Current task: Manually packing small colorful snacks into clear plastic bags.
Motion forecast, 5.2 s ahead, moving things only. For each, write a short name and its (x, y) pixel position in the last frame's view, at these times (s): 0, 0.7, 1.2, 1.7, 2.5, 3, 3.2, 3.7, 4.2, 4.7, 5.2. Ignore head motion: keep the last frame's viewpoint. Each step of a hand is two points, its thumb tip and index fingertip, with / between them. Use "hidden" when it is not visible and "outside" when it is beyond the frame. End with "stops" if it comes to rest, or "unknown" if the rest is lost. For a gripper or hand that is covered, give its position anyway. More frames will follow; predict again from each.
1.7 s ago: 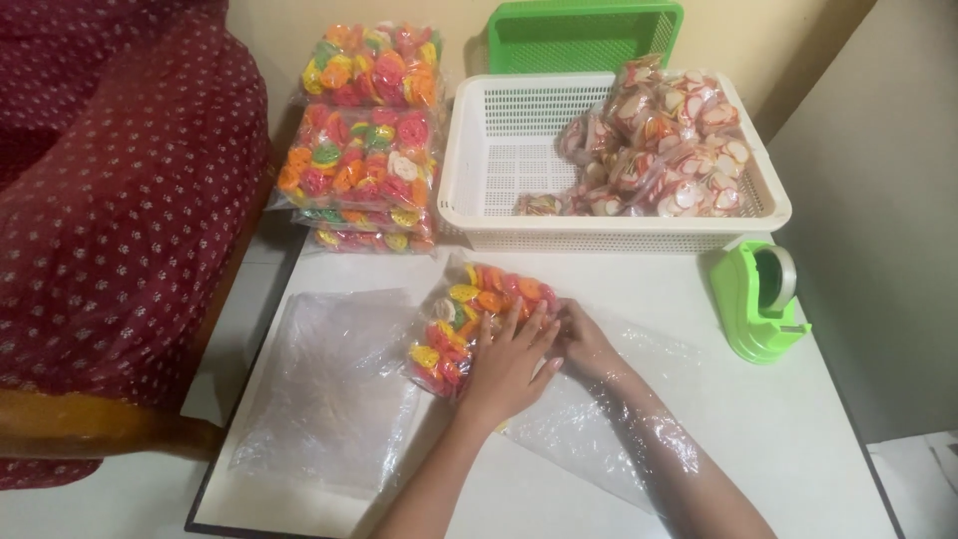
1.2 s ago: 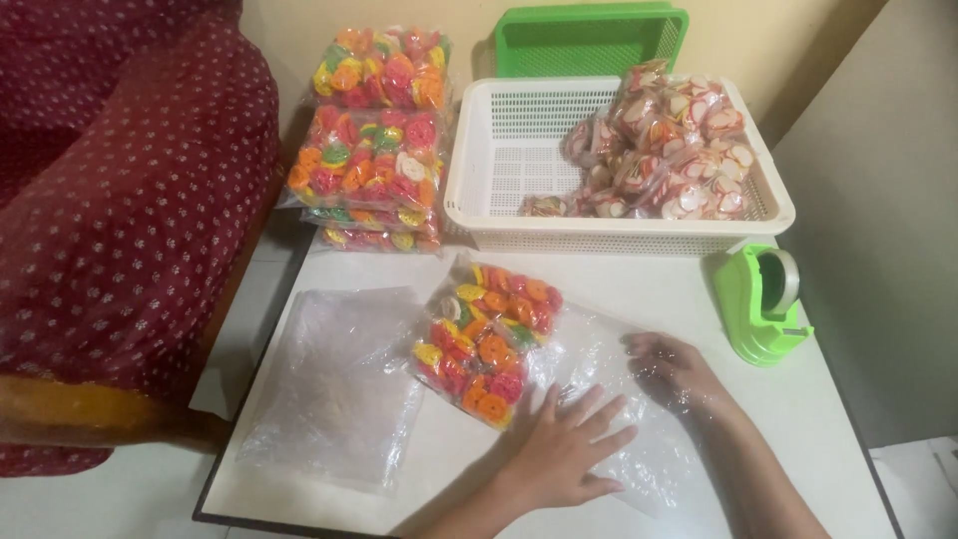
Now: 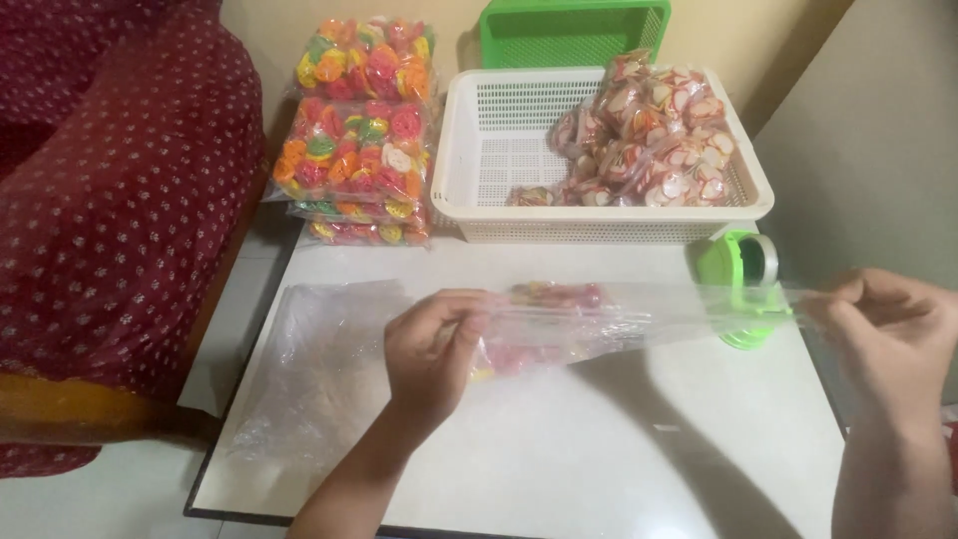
clear plastic bag of colorful snacks: (542, 329) (545, 363) (549, 368) (550, 360) (565, 336) (571, 329) stops
left hand: (477, 311)/(493, 307) (468, 294)/(450, 216) (522, 368)/(521, 356) (485, 301)/(503, 293) (453, 197)/(474, 191) (467, 159)/(480, 153) (475, 193)/(473, 141) (515, 324)/(513, 285) (505, 315)/(517, 312) (498, 313)/(509, 301) (497, 311)/(503, 303)
right hand: (812, 298)/(823, 325) (627, 355)/(615, 288) (573, 369)/(575, 334) (635, 289)/(628, 292) (779, 158)/(794, 161) (785, 166)/(797, 157) (783, 177)/(794, 147) (761, 197)/(753, 159) (778, 172)/(776, 168) (839, 196)/(848, 175) (650, 380)/(655, 374)

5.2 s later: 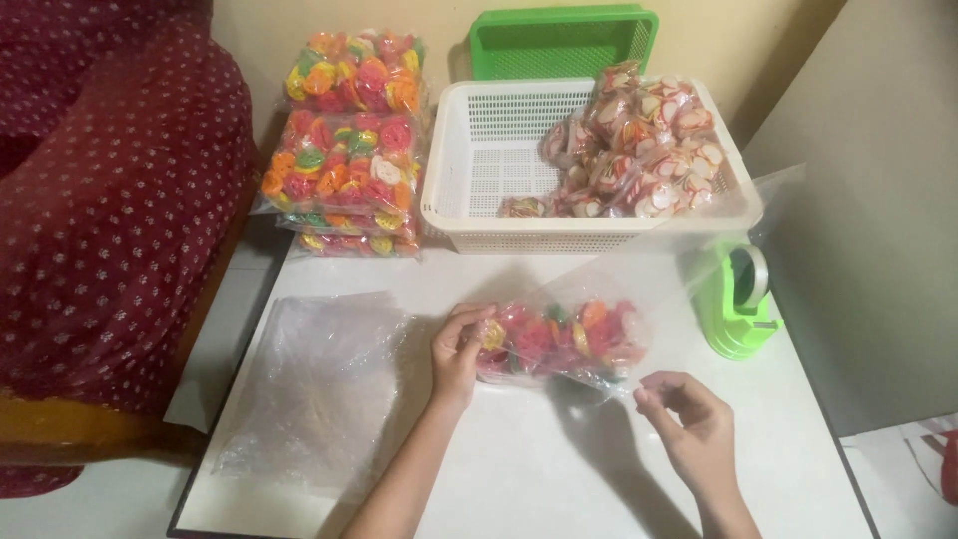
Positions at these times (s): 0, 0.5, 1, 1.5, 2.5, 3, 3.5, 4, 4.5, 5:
left hand: (486, 323)/(492, 315) (483, 333)/(470, 337) (490, 337)/(460, 363) (543, 237)/(545, 235) (589, 297)/(602, 235) (560, 263)/(582, 245) (562, 260)/(586, 242) (557, 247)/(573, 267) (579, 330)/(584, 265) (527, 345)/(524, 298)
right hand: (641, 392)/(646, 385) (650, 345)/(656, 346) (641, 326)/(651, 306) (629, 313)/(631, 296) (632, 319)/(639, 304) (634, 319)/(643, 319) (637, 319)/(646, 322) (640, 326)/(645, 319) (636, 325)/(640, 332) (643, 327)/(644, 334)

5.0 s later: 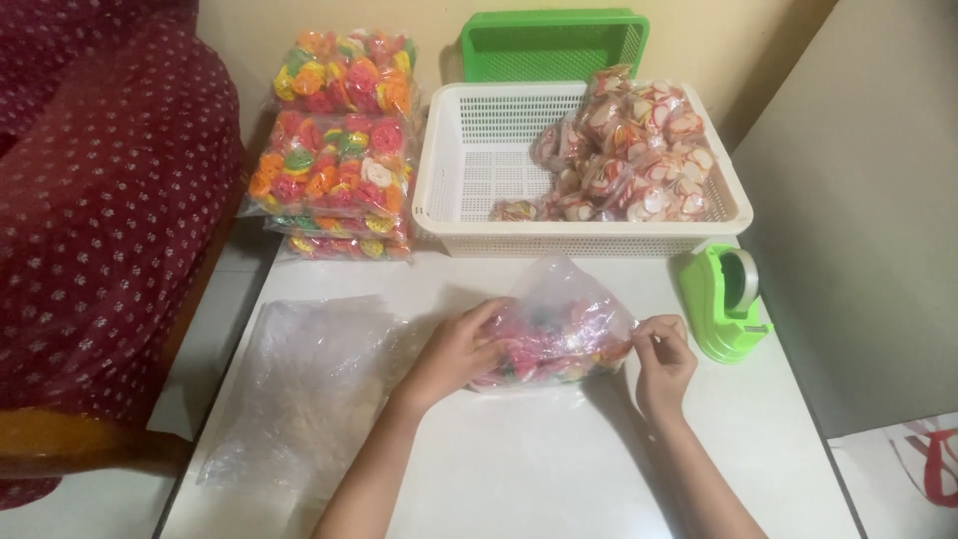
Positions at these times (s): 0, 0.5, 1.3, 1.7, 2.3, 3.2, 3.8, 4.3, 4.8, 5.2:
left hand: (522, 349)/(519, 302) (507, 340)/(507, 312) (510, 349)/(511, 314) (502, 344)/(504, 311) (501, 343)/(502, 308) (520, 327)/(525, 298) (516, 324)/(522, 308) (527, 336)/(518, 278) (551, 282)/(549, 260) (539, 272)/(546, 258)
right hand: (637, 331)/(638, 337) (635, 320)/(642, 318) (515, 230)/(546, 246) (527, 225)/(561, 245) (578, 325)/(580, 280) (590, 321)/(589, 298) (589, 320)/(588, 284) (586, 303)/(583, 282) (579, 316)/(583, 273) (601, 345)/(603, 294)

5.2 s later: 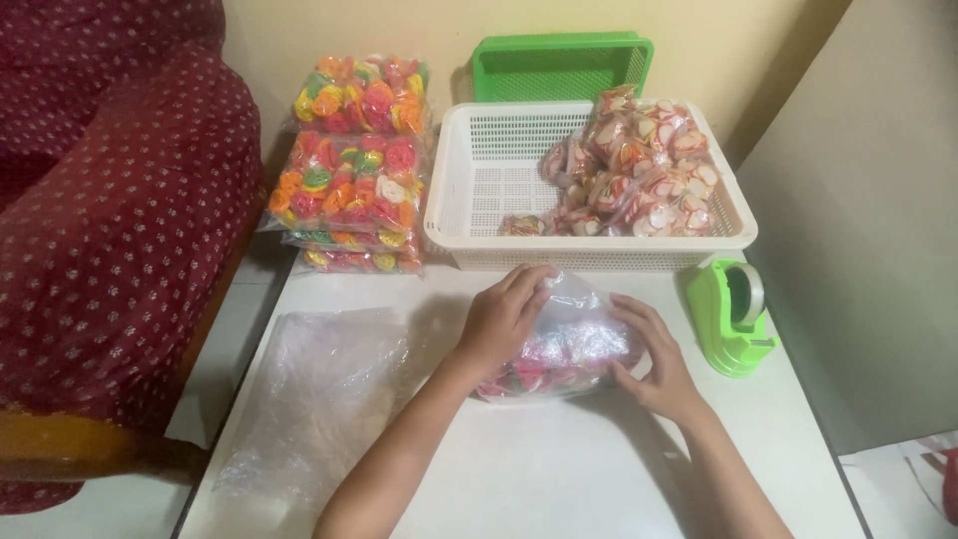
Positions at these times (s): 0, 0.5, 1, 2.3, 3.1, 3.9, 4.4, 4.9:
left hand: (547, 286)/(554, 272) (540, 288)/(547, 276) (547, 288)/(554, 270) (538, 308)/(545, 264) (509, 307)/(531, 305) (544, 336)/(557, 308) (541, 338)/(533, 338) (550, 349)/(564, 330)
right hand: (609, 358)/(610, 308) (636, 336)/(629, 341) (636, 349)/(650, 303) (587, 301)/(584, 284) (602, 311)/(590, 313) (582, 340)/(571, 306) (574, 337)/(584, 346) (572, 335)/(585, 340)

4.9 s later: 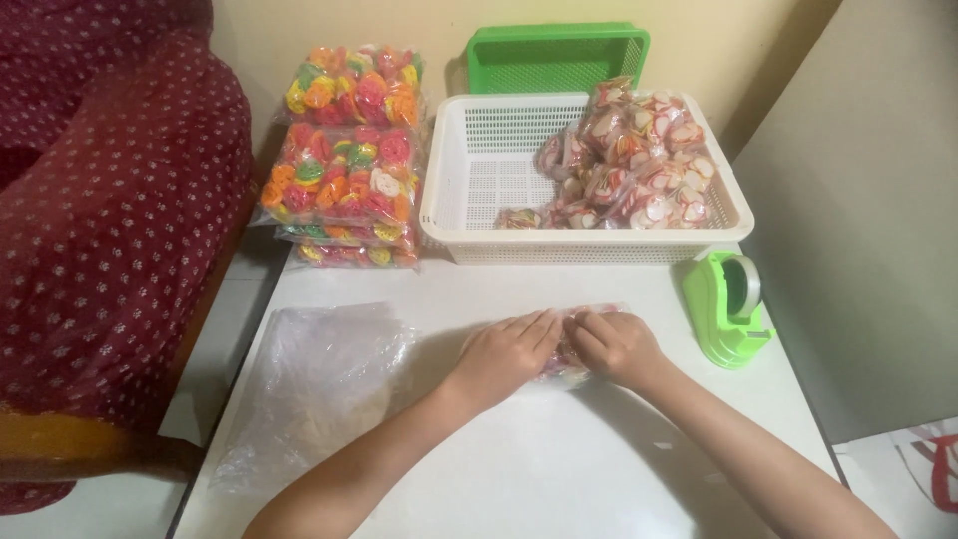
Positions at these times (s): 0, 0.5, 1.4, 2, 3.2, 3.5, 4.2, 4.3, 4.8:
left hand: (545, 345)/(559, 326) (543, 346)/(552, 329) (534, 361)/(550, 340) (530, 365)/(545, 346) (499, 362)/(511, 340) (492, 349)/(505, 340) (500, 362)/(524, 337) (545, 373)/(572, 342) (567, 370)/(575, 331)
right hand: (568, 331)/(580, 336) (587, 339)/(582, 316) (609, 324)/(595, 322) (619, 331)/(601, 322) (555, 344)/(547, 334) (555, 342)/(549, 333) (556, 343)/(552, 333) (562, 346)/(559, 332) (590, 357)/(588, 326)

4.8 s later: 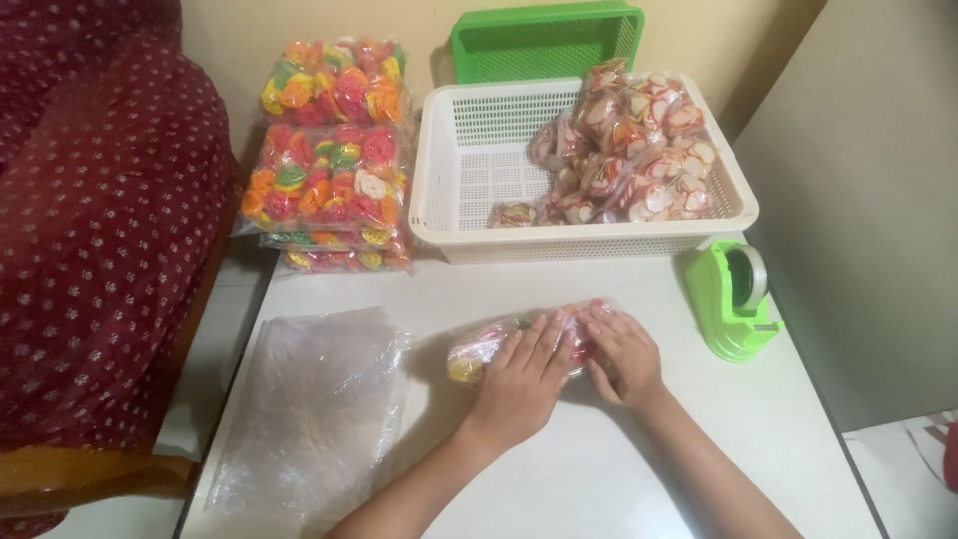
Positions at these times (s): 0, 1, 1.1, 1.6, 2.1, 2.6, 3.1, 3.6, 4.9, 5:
piece of clear tape: hidden hidden hidden (768, 325) (764, 342) (764, 344) (661, 371) (581, 353) stops
left hand: (568, 371)/(574, 331) (559, 356)/(581, 339) (559, 356)/(581, 338) (560, 356)/(580, 339) (556, 356)/(575, 339) (563, 355)/(564, 339) (555, 355)/(559, 353) (561, 359)/(572, 343) stops
right hand: (591, 356)/(588, 325) (781, 308)/(768, 317) (763, 309)/(764, 312) (768, 330)/(767, 340) (762, 347)/(757, 350) (765, 349)/(762, 353) (676, 364)/(665, 371) (584, 347)/(575, 357) (579, 346)/(592, 387) (582, 354)/(596, 390)

